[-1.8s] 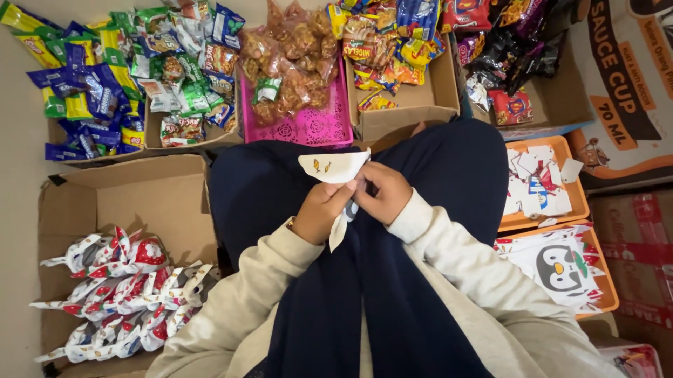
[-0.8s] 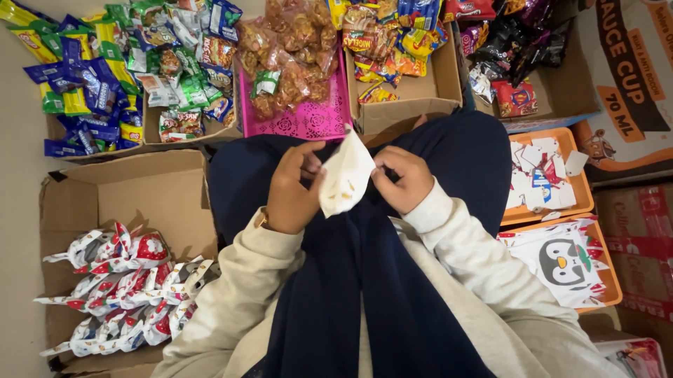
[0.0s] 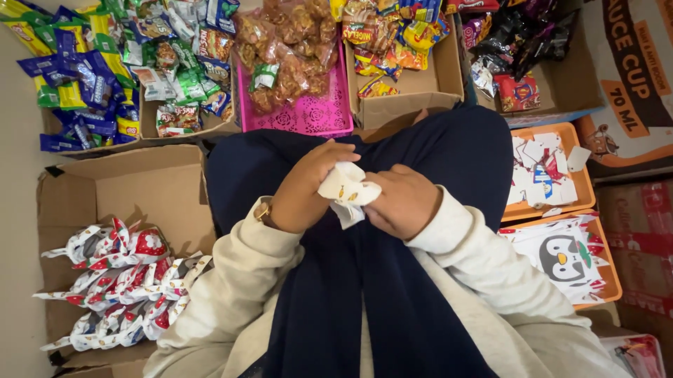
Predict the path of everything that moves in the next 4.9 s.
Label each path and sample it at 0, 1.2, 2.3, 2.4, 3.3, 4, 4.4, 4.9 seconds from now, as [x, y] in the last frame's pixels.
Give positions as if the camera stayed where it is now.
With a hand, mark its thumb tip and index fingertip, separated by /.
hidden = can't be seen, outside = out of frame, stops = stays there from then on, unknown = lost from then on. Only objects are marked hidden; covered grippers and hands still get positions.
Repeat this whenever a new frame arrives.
white penguin-print gift bag: [347, 192] [285, 166] [276, 132] [275, 131] [290, 164] [293, 191] [288, 191] [297, 193]
clear packet of brown snacks: [316, 80] [316, 80] [308, 109] [306, 107] [321, 124] [283, 180] hidden hidden
left hand: [349, 184]/[360, 158] [278, 156]/[278, 133] [263, 119]/[257, 104] [258, 121]/[257, 103] [272, 150]/[276, 130] [274, 177]/[292, 156] [284, 178]/[300, 156] [283, 175]/[293, 149]
right hand: [362, 206]/[365, 198] [338, 143]/[336, 117] [313, 114]/[311, 106] [317, 106]/[314, 97] [345, 133]/[335, 118] [314, 181]/[303, 174] [310, 203]/[298, 183] [304, 181]/[303, 176]

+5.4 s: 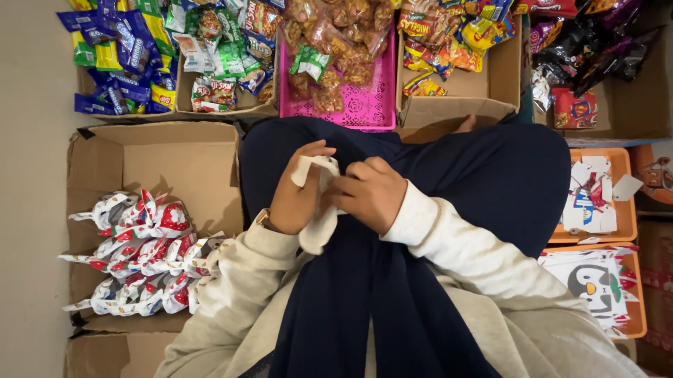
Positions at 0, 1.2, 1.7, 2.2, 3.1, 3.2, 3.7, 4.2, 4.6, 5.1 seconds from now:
white penguin-print gift bag: [318, 202] [336, 193] [345, 201] [331, 194] [324, 200] [326, 198] [344, 172] [344, 156] stops
left hand: [319, 164]/[336, 151] [294, 183]/[308, 132] [309, 161]/[314, 162] [294, 166]/[300, 164] [317, 177]/[331, 157] [325, 179]/[330, 157] [288, 136]/[291, 114] [268, 106]/[264, 92] [266, 102]/[255, 89] [262, 101]/[259, 90]
right hand: [327, 201]/[331, 200] [338, 187]/[335, 180] [344, 203]/[335, 183] [336, 195]/[352, 190] [338, 203]/[324, 202] [335, 200]/[322, 197] [340, 192]/[324, 181] [343, 169]/[327, 160] [345, 177]/[330, 157] [341, 170]/[325, 161]

